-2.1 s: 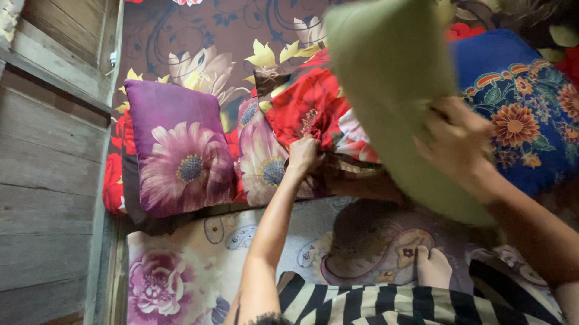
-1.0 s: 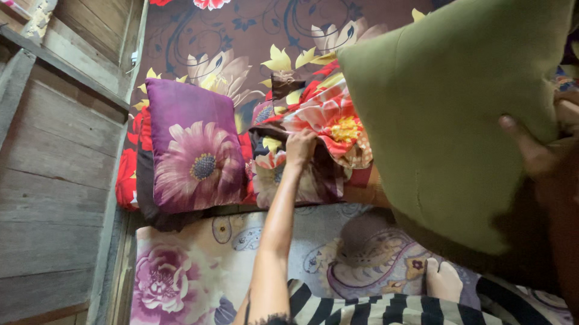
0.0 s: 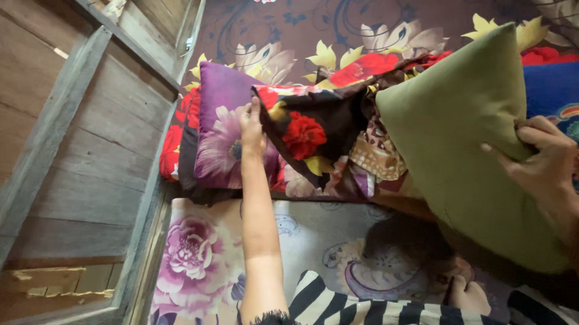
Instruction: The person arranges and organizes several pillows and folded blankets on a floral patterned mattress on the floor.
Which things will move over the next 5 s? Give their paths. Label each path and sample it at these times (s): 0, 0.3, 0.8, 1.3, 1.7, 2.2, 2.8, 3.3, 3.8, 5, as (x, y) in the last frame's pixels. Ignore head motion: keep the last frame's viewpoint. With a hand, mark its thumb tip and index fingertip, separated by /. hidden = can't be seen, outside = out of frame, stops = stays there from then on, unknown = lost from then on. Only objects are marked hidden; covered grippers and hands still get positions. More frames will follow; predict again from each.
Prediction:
olive green pillow: (466, 153) (453, 152) (466, 169) (423, 200) (422, 231) (429, 237) (417, 217) (425, 198) (421, 204) (409, 255)
brown pillowcase with red flowers: (317, 117) (342, 102) (344, 92) (369, 84) (378, 98) (406, 123) (393, 112) (405, 90) (400, 101) (384, 157)
left hand: (255, 101)/(258, 107) (332, 132)/(330, 125) (334, 95)/(329, 94) (391, 74)/(392, 73) (437, 134)/(435, 113) (436, 203)/(443, 175) (315, 123)/(319, 111) (314, 149)/(317, 137) (305, 150)/(302, 146) (332, 234)/(334, 227)
right hand: (488, 147)/(512, 144) (486, 154)/(511, 155) (520, 197)/(526, 190) (450, 219)/(446, 207) (417, 206)/(427, 194) (432, 193)/(432, 182) (458, 193)/(454, 172) (474, 171)/(465, 156) (469, 182)/(459, 164) (456, 227)/(449, 211)

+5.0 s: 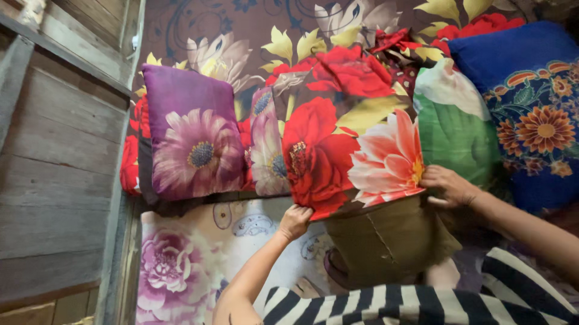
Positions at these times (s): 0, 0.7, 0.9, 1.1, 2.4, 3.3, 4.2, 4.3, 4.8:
olive green pillow: (385, 230) (389, 240) (387, 236) (380, 216) (323, 47) hidden hidden hidden hidden
brown pillowcase with red flowers: (353, 135) (356, 138) (357, 129) (359, 105) (322, 128) outside (323, 123) stops
left hand: (310, 219)/(311, 212) (345, 228)/(346, 215) (338, 210)/(344, 199) (321, 183)/(313, 162) (190, 70)/(197, 61) outside (285, 103)/(256, 87) (316, 125)/(294, 102) (281, 142)/(276, 145)
right hand: (427, 198)/(419, 183) (427, 197)/(424, 181) (423, 194)/(419, 181) (420, 177)/(414, 168) outside outside (323, 82)/(328, 62) (320, 111)/(323, 88) (349, 123)/(376, 119)

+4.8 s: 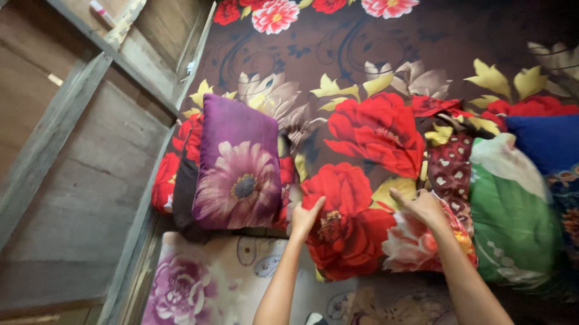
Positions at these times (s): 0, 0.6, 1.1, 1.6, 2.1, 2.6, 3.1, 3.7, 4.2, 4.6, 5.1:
brown pillowcase with red flowers: (371, 185) (348, 139) (295, 64) stops
brown pillowcase with red flowers: (443, 116) (443, 116) (443, 116) (415, 142) (396, 163) (370, 187) (378, 147) (362, 171) (386, 165) (351, 179) (340, 183)
left hand: (323, 198)/(315, 198) (286, 94)/(265, 86) (220, 97)/(191, 80) (323, 165)/(319, 162) (363, 186)/(361, 184) (330, 191)/(333, 172) (241, 113)/(239, 94) (349, 188)/(338, 195) (285, 154)/(287, 152) (368, 213)/(358, 187) (365, 218)/(360, 204)
right hand: (394, 190)/(420, 190) (413, 90)/(409, 90) (329, 100)/(325, 97) (405, 167)/(411, 150) (368, 211)/(365, 207) (432, 155)/(429, 142) (467, 101)/(457, 100) (396, 242)/(389, 205) (464, 164)/(462, 159) (383, 200)/(384, 187) (378, 197)/(378, 213)

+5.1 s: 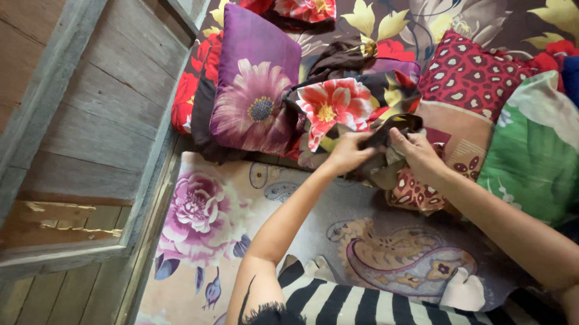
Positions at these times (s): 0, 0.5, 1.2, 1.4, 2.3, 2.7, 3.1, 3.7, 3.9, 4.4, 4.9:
brown pillowcase with red flowers: (357, 108) (347, 122) (400, 143) (403, 147) (408, 122) (385, 117) (347, 115) (355, 63) (349, 21) (374, 84) (360, 85)
blue pillow with orange flowers: (572, 77) (572, 77) (572, 77) (572, 77) outside outside outside outside outside outside outside
left hand: (378, 152)/(375, 138) (365, 143)/(365, 137) (446, 166)/(454, 161) (487, 171)/(491, 151) (422, 87)/(431, 94) (383, 81)/(400, 88) (370, 107)/(372, 115) outside outside (322, 82)/(327, 80) (334, 129)/(324, 106)
right hand: (396, 131)/(393, 147) (382, 168)/(388, 134) (532, 165)/(525, 143) (532, 175)/(528, 152) outside (545, 212)/(559, 187) (471, 189)/(494, 170) outside (561, 91)/(573, 75) (474, 120)/(501, 112) (494, 102)/(489, 121)

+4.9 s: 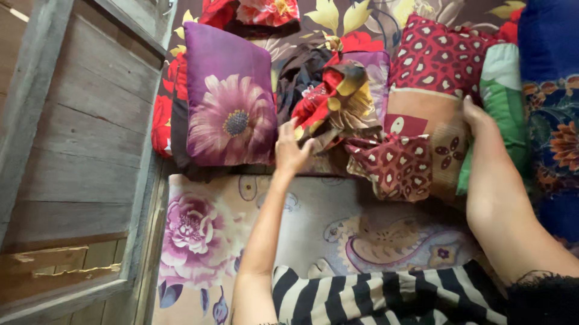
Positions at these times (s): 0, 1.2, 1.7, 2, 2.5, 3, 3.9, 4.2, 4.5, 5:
brown pillowcase with red flowers: (326, 99) (329, 95) (320, 106) (305, 102) (313, 111) (304, 88) (325, 107) (353, 117) (352, 91) (366, 64)
red leopard-print and tan pillow: (430, 108) hidden hidden hidden outside (500, 312) (552, 308) (514, 296) (491, 252) (441, 183)
left hand: (310, 142)/(297, 122) (331, 71)/(338, 57) (344, 42)/(342, 41) (367, 40)/(357, 44) (318, 74)/(313, 72) (338, 55)/(334, 53) (421, 95)/(406, 102) (447, 162)/(445, 154) (398, 127)/(400, 107) (300, 81)/(303, 68)
right hand: (463, 92)/(462, 110) (491, 83)/(527, 34) (484, 179)/(509, 142) (451, 189)/(463, 151) (493, 196)/(515, 159) (452, 192)/(465, 162) (426, 171)/(437, 127) (417, 162)/(420, 135) (407, 150)/(412, 125) (424, 136)/(426, 119)

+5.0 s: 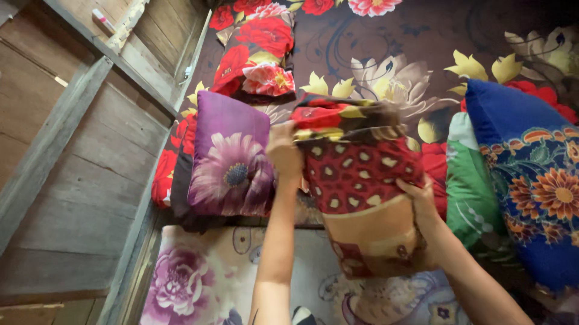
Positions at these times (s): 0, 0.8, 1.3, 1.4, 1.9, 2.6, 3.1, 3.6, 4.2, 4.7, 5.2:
brown pillowcase with red flowers: (344, 122) (326, 134) (327, 139) (326, 138) (326, 144) (335, 153) (337, 157) (340, 107) (346, 114) (347, 130) (351, 142)
red leopard-print and tan pillow: (366, 199) (350, 207) (348, 208) (350, 204) (348, 209) (354, 220) (354, 229) (373, 193) (371, 189) (374, 201) (371, 213)
left hand: (290, 135)/(292, 124) (280, 164)/(276, 157) (295, 176)/(282, 164) (296, 176)/(283, 165) (319, 180)/(308, 172) (315, 196)/(317, 189) (342, 200)/(323, 183) (352, 188)/(344, 174) (327, 155)/(319, 147) (352, 174)/(344, 170) (335, 208)/(319, 192)
right hand: (399, 182)/(400, 166) (385, 153)/(376, 139) (387, 147)/(384, 147) (388, 149)/(388, 150) (367, 175)/(369, 166) (398, 191)/(394, 179) (392, 189)/(384, 186) (339, 160)/(333, 151) (389, 141)/(390, 134) (370, 144)/(371, 135) (399, 172)/(395, 164)

